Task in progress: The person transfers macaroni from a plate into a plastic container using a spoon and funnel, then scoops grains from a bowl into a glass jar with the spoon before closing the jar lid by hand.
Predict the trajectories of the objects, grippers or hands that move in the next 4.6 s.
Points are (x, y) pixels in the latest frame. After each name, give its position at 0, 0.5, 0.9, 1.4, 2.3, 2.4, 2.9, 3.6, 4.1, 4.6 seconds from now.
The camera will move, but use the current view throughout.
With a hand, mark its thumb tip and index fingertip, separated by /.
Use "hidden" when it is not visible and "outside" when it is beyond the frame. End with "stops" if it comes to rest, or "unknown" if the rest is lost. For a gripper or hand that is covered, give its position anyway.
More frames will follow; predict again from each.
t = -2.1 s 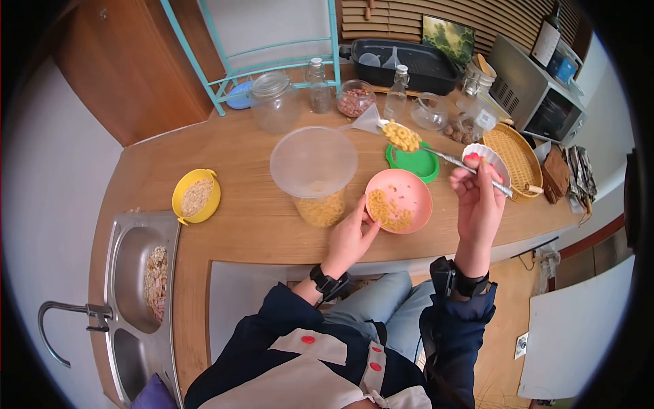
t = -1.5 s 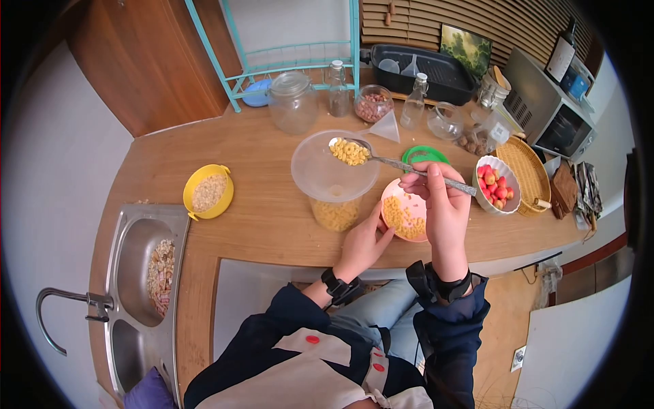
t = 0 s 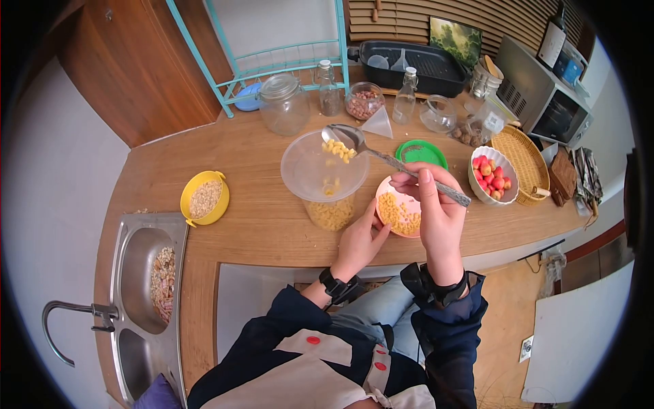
metal spoon: (394, 163) (393, 167) (439, 213) (435, 222) (437, 222) (437, 222) (437, 223) (425, 217) (416, 220) (443, 236)
large translucent funnel: (325, 167) (325, 167) (325, 167) (325, 162) (318, 157) (316, 159) (317, 155) (324, 166) stops
left hand: (389, 227)/(376, 199) (390, 228)/(377, 199) (327, 220)/(307, 216) (320, 196)/(308, 190) (315, 197)/(304, 193) (315, 194)/(305, 191) (316, 195)/(304, 193) (375, 231)/(370, 214) (381, 211)/(382, 202) (381, 210)/(385, 208)
right hand: (424, 173)/(408, 166) (413, 184)/(403, 175) (454, 235)/(448, 226) (447, 236)/(441, 230) (450, 234)/(443, 228) (449, 237)/(442, 231) (450, 237)/(443, 231) (435, 230)/(432, 224) (426, 240)/(426, 231) (448, 261)/(450, 253)

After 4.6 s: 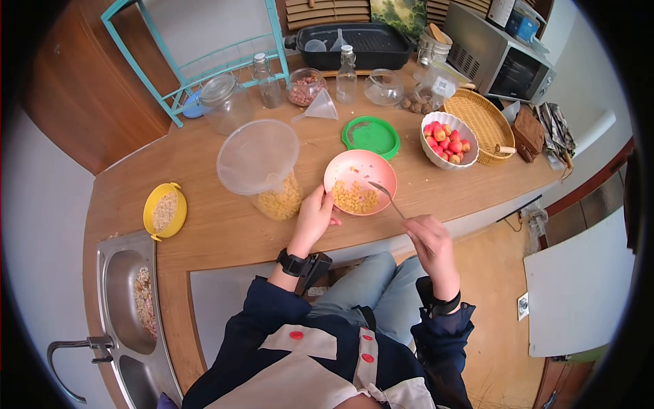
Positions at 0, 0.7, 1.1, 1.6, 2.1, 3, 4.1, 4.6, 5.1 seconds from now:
metal spoon: (396, 210) (399, 220) (403, 213) (384, 217) (391, 214) (312, 144) (311, 148) (313, 148) hidden
pink plate: (361, 182) (371, 188) (372, 190) (372, 196) (368, 190) (354, 192) stops
left hand: (331, 192)/(336, 191) (339, 187)/(346, 185) (337, 195)/(345, 190) (341, 196)/(344, 189) (337, 195)/(342, 190) (260, 196)/(248, 188) (259, 192)/(247, 190) unknown
right hand: (407, 235)/(407, 225) (415, 225)/(405, 229) (433, 222)/(418, 219) (402, 231)/(391, 225) (421, 222)/(407, 219) (354, 134)/(332, 137) (349, 147)/(328, 145) (351, 148)/(330, 146) unknown

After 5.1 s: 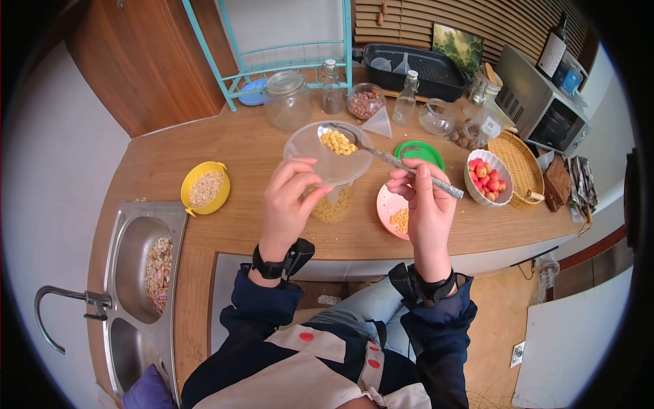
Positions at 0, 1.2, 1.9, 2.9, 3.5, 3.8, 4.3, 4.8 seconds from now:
metal spoon: hidden (449, 213) (436, 228) (441, 235) (443, 241) (425, 248) (442, 249) (427, 263)
left hand: (326, 188)/(316, 184) (314, 199)/(308, 196) (391, 218)/(381, 208) (383, 206)/(385, 199) (382, 205)/(384, 193) (382, 205)/(384, 194) (381, 206)/(382, 196) (383, 210)/(385, 202)

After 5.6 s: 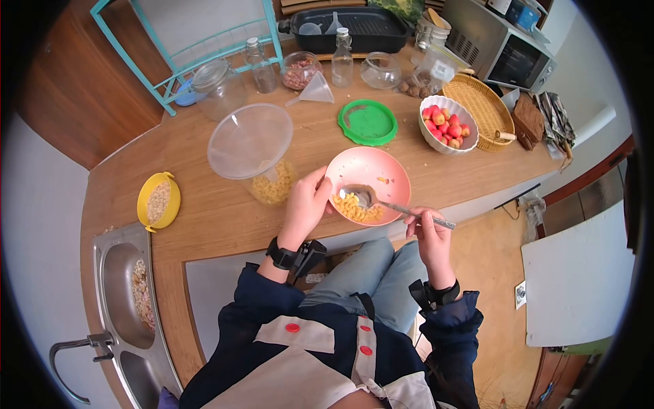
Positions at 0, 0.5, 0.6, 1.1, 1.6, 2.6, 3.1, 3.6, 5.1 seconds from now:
metal spoon: (396, 208) (392, 210) (395, 206) (395, 148) (310, 119) (308, 123) (308, 122) (342, 163) (381, 223)
pink plate: (368, 186) (366, 186) (365, 187) (357, 193) stops
left hand: (330, 179)/(337, 173) (329, 182)/(333, 174) (326, 185)/(330, 174) (323, 193)/(328, 183) (324, 194)/(326, 186) (324, 195)/(324, 187) (324, 195)/(324, 187) (323, 193)/(325, 183) (320, 191)/(322, 181)
right hand: (426, 213)/(411, 213) (422, 213)/(406, 211) (426, 208)/(410, 207) (444, 149)/(424, 146) (342, 110)/(325, 113) (338, 126)/(323, 120) (341, 126)/(325, 121) (370, 191)/(361, 181) (394, 242)/(392, 231)

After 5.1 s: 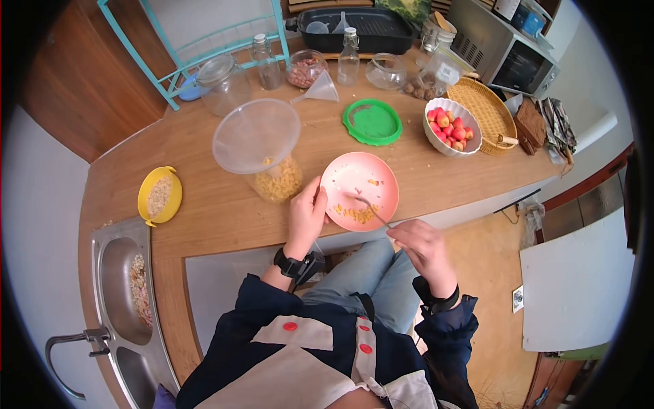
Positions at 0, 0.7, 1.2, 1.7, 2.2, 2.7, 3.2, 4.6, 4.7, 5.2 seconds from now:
metal spoon: (385, 223) (409, 224) (402, 226) (387, 227) (384, 228) (407, 218) (386, 222) (413, 154) (392, 132) (324, 129)
left hand: (325, 189)/(327, 179) (323, 184)/(327, 175) (323, 182)/(326, 174) (330, 189)/(328, 181) (331, 189)/(328, 180) (326, 191)/(326, 184) (331, 187)/(331, 181) (270, 191)/(249, 176) (256, 172)/(239, 156) (254, 168)/(244, 166)
right hand: (398, 241)/(397, 231) (420, 241)/(419, 233) (426, 231)/(413, 230) (412, 236)/(398, 233) (410, 239)/(397, 234) (434, 230)/(422, 225) (411, 236)/(398, 231) (459, 164)/(442, 157) (445, 138)/(424, 131) (381, 127)/(355, 123)

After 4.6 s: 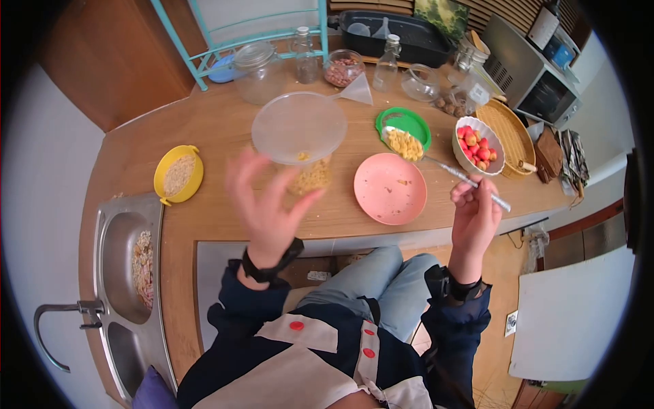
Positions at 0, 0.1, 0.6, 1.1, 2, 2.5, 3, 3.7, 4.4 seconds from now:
metal spoon: (449, 169) (434, 145) (376, 132) (382, 127) (372, 125) (369, 126) (366, 130) (423, 208) (435, 213)
left hand: (310, 186)/(294, 167) (296, 164)/(283, 146) (297, 160)/(287, 156) (300, 157)/(288, 154) stops
right hand: (489, 184)/(474, 175) (482, 159)/(464, 149) (431, 140)/(407, 132) (427, 129)/(404, 124) (412, 129)/(391, 125) (407, 133)/(385, 126) (398, 145)/(381, 134) (442, 222)/(434, 216) (457, 233)/(452, 228)

